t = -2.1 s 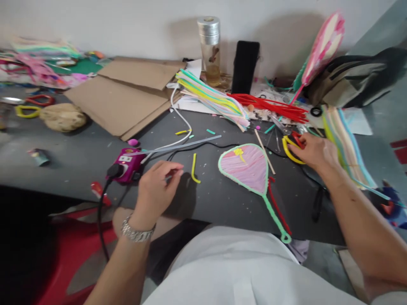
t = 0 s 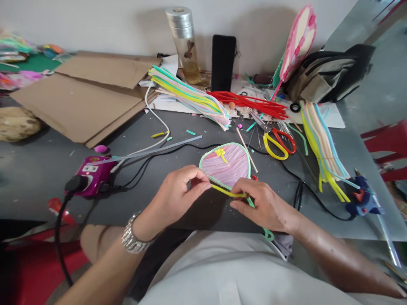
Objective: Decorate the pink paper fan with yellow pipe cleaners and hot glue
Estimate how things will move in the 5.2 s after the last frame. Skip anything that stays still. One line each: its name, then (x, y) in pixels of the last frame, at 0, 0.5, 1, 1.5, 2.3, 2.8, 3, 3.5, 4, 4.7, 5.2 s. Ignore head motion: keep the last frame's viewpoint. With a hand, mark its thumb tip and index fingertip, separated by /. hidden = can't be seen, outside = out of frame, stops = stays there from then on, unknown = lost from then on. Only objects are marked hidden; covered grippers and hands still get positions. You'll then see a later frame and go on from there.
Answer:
short yellow pipe cleaner: (227, 192) (218, 183) (219, 187) (225, 170) (227, 173) (229, 181) (231, 189) (228, 195) (226, 196) (223, 200) (223, 195)
left hand: (207, 181)/(206, 188) (209, 166)/(206, 175) (224, 176)/(218, 184) (219, 177)/(220, 180) (219, 178)/(225, 179) (217, 191)/(216, 190) (217, 192)/(219, 196) (221, 192)/(220, 195) (223, 187)/(222, 186) (224, 187)/(219, 180) (225, 197)/(221, 197)
right hand: (232, 202)/(235, 202) (225, 195)/(230, 199) (226, 177)/(225, 179) (230, 161)/(236, 164) (222, 165)/(229, 162) (232, 167)/(239, 167) (231, 173)/(238, 171) (228, 185)/(234, 180) (226, 187)/(228, 187) (224, 185)/(224, 184) (220, 187)/(227, 188)

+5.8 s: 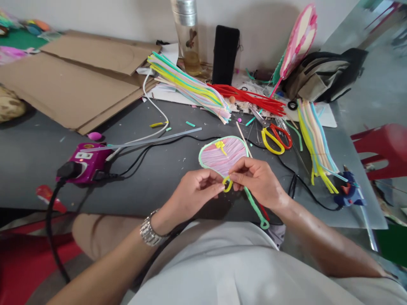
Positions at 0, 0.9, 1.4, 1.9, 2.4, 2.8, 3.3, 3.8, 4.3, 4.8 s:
short yellow pipe cleaner: (227, 186) (228, 155) (226, 155) stops
left hand: (227, 187)/(225, 189) (224, 158)/(226, 154) (222, 154)/(221, 154) stops
right hand: (224, 177)/(231, 178) (238, 148)/(231, 151) (235, 149)/(229, 151) (232, 149)/(230, 155) (228, 149)/(228, 153) (227, 149)/(227, 153) (226, 148)/(226, 151) (232, 148)/(230, 154) (230, 149)/(229, 153) (229, 149)/(228, 153)

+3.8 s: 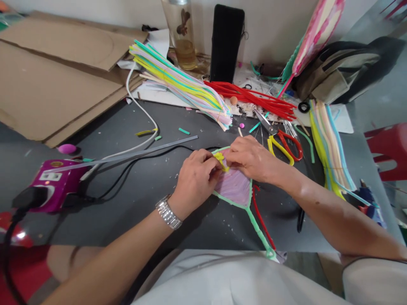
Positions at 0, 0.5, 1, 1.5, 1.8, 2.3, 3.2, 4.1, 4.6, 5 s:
left hand: (217, 169)/(220, 170) (217, 169)/(220, 169) (218, 169)/(221, 169) (220, 169)/(221, 168) (218, 169)/(221, 167) (217, 166)/(218, 164) (222, 185)/(229, 176) stops
right hand: (234, 160)/(231, 167) (231, 163)/(230, 168) (230, 162)/(229, 167) (228, 162)/(228, 166) (231, 161)/(228, 165) (228, 159)/(227, 160) stops

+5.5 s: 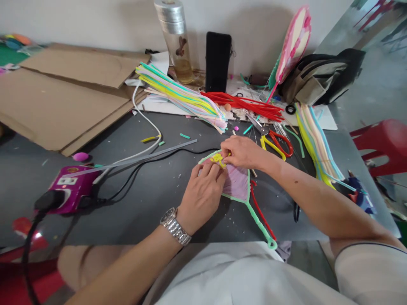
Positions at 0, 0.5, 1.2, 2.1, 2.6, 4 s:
right hand: (225, 160)/(226, 158) (227, 160)/(225, 159) (226, 160)/(226, 159) (227, 161)/(226, 159) (226, 160)/(226, 158) (240, 155)/(242, 153)

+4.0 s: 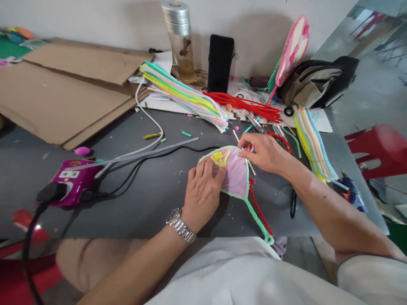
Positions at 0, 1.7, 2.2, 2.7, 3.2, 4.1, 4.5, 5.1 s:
blue hot glue gun: (353, 194) (346, 196) (368, 208) outside (364, 180) (376, 190) (333, 180) (275, 175)
left hand: (216, 179)/(226, 169) (216, 172)/(225, 170) (218, 175)/(224, 171) (220, 165)/(221, 167) (224, 167)/(224, 169) (190, 183)/(192, 196) (136, 268)/(131, 284) (221, 167)/(223, 169)
right hand: (240, 153)/(242, 151) (345, 189)/(353, 211) unknown

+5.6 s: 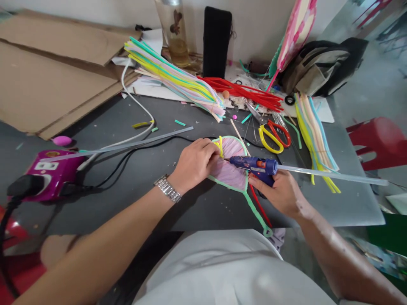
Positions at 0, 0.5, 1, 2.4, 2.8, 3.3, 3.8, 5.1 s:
blue hot glue gun: (258, 167) (254, 164) (254, 164) (253, 165) (254, 167) (248, 165) stops
right hand: (249, 177)/(245, 170) (246, 175)/(246, 176) (246, 175)/(249, 178) (246, 176)/(245, 173) (246, 177)/(246, 174) (243, 177)/(242, 173) (242, 176)/(243, 175) (243, 176)/(247, 176)

